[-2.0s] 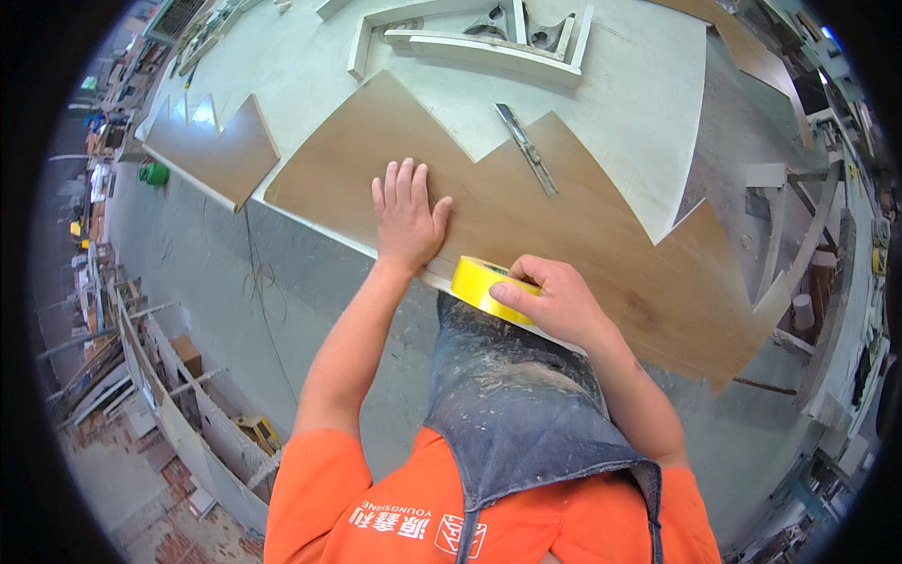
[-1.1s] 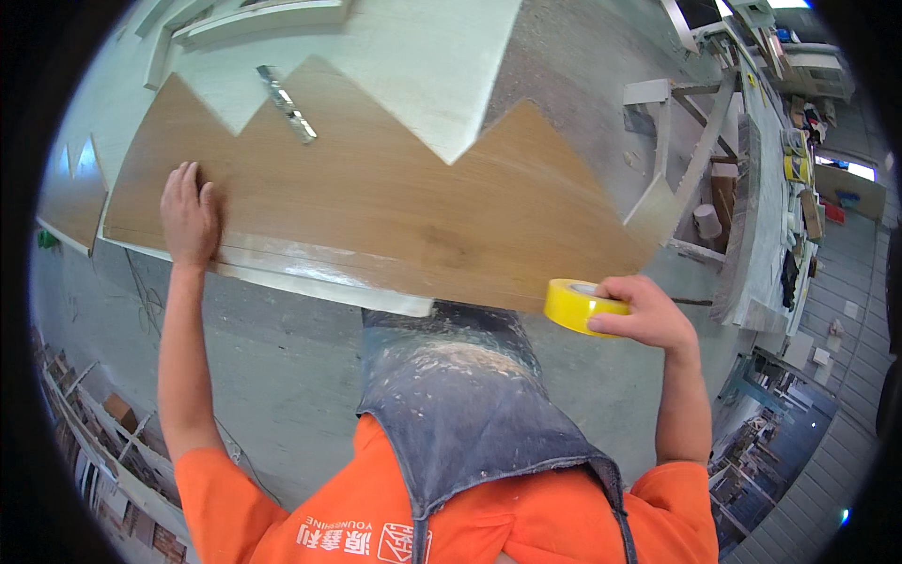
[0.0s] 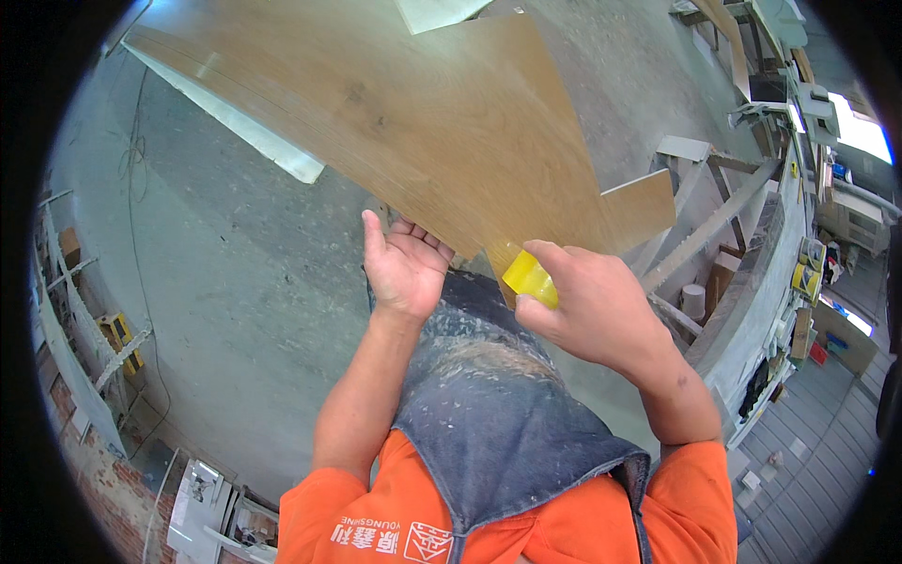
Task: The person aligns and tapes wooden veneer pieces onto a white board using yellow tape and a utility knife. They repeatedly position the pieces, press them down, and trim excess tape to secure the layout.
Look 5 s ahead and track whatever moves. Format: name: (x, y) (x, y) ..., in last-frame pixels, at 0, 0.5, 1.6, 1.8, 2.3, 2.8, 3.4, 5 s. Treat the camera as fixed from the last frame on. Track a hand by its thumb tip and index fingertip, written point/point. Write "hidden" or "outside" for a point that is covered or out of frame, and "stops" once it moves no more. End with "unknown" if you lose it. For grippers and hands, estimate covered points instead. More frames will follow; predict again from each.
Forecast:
yellow tape roll: (536, 279) (512, 276) (499, 271) (498, 270) (502, 270) (509, 268) (542, 294) (542, 298)
left hand: (363, 213)/(420, 197) (366, 207)/(417, 196) (437, 202)/(436, 188) (469, 223)/(464, 206) (479, 234)/(469, 218) (486, 164)/(453, 100) (231, 11)/(201, 7) (478, 285)/(481, 266)
right hand: (529, 299)/(546, 269) (510, 289)/(535, 277) (500, 280)/(522, 278) (501, 281)/(523, 279) (497, 286)/(523, 268) (500, 288)/(529, 256) (521, 301)/(547, 258) outside

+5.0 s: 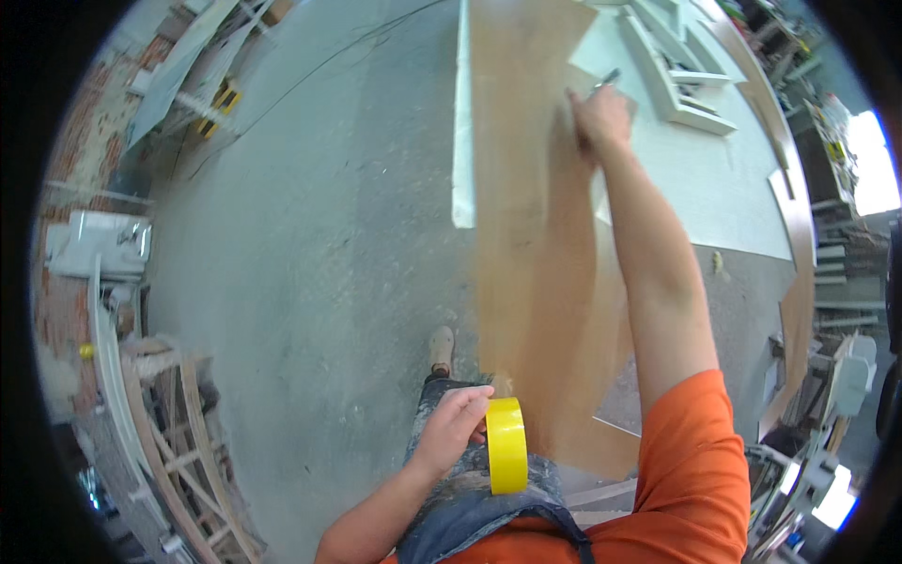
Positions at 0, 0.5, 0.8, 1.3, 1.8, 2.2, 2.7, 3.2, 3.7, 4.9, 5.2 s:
yellow tape roll: (505, 446) (504, 443) (499, 439) (497, 439) (501, 440) (505, 442) (537, 447) (502, 431) (298, 385) (549, 33) (542, 31)
metal utility knife: (602, 87) (594, 167) (543, 364) (513, 373) (508, 375) (540, 373) (569, 392) (539, 476) (316, 476) (588, 57) (614, 88)
left hand: (477, 399)/(488, 392) (490, 408)/(498, 400) (490, 409)/(496, 399) (491, 408)/(495, 398) (487, 408)/(493, 398) (484, 407)/(493, 399) (514, 421)/(511, 402) (455, 392)/(446, 344) (281, 335)/(288, 333) (403, 12)/(408, 17) outside
right hand: (567, 100)/(593, 102) (614, 182)/(609, 181) (573, 378)/(552, 359) (560, 384)/(534, 360) (547, 390)/(525, 362) (591, 380)/(563, 361) (561, 423)/(543, 425) (496, 476)/(532, 461) (328, 440)/(345, 438) (581, 75)/(583, 81) (591, 104)/(592, 107)

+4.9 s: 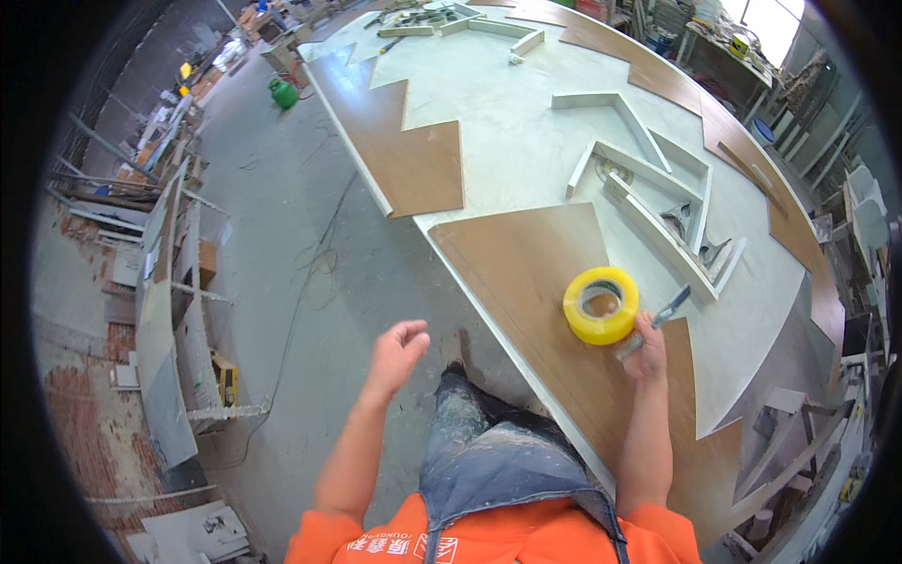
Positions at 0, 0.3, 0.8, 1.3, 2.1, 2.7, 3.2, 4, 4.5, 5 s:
metal utility knife: (654, 323) (682, 334) (487, 267) (461, 257) (527, 235) (477, 258) (457, 262) (486, 253) (508, 245) (520, 149)
small scrap of clear tape: hidden hidden hidden hidden (431, 237) (417, 223) (405, 218) (416, 210) (423, 205) (423, 206)
left hand: (425, 336)/(425, 327) (432, 254)/(423, 234) (442, 244)/(441, 249) (438, 244)/(437, 251) (427, 238)/(429, 243) (410, 235)/(415, 229) (395, 229)/(402, 224) (435, 239)/(439, 213) (414, 218)/(419, 210) (404, 221)/(422, 214)
right hand: (635, 312)/(639, 318) (655, 337)/(660, 347) (493, 270)/(496, 262) (476, 252)/(471, 245) (534, 233)/(531, 221) (467, 263)/(482, 255) (440, 270)/(467, 255) (466, 254)/(496, 242) (487, 240)/(514, 233) (427, 204)/(431, 205)

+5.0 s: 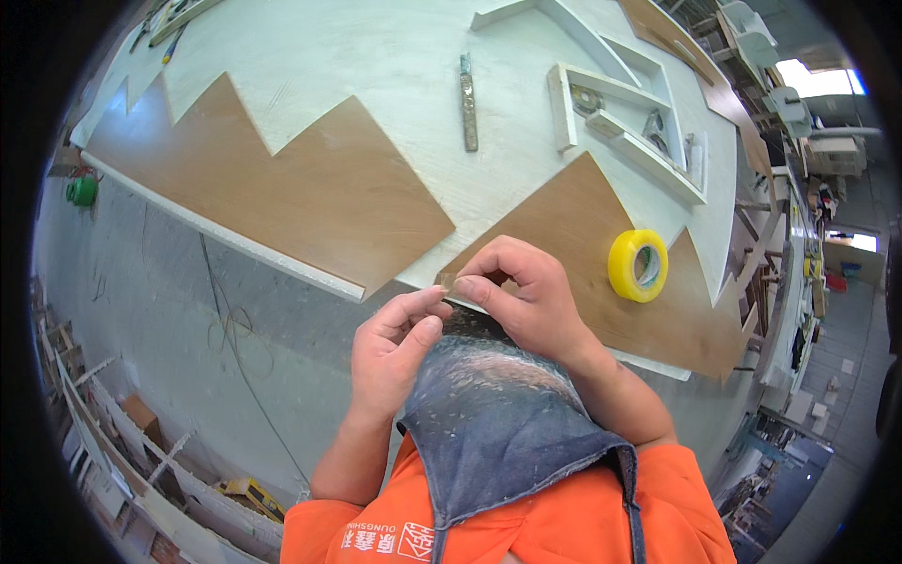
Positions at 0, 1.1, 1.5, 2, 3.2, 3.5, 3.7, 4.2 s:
small scrap of clear tape: (447, 283) (686, 382) (694, 397) (687, 395) hidden hidden hidden hidden
left hand: (436, 322)/(436, 286) (676, 389)/(678, 375) (685, 402)/(692, 393) (681, 403)/(694, 394) (410, 248)/(369, 231) (468, 267)/(435, 238) (503, 286)/(478, 254) (505, 323)/(490, 289)
right hand: (466, 286)/(466, 281) (685, 402)/(692, 379) (701, 398)/(698, 385) (687, 404)/(680, 397) (657, 407)/(652, 411) (671, 357)/(684, 344) (657, 326)/(676, 306) (710, 380)/(703, 381)

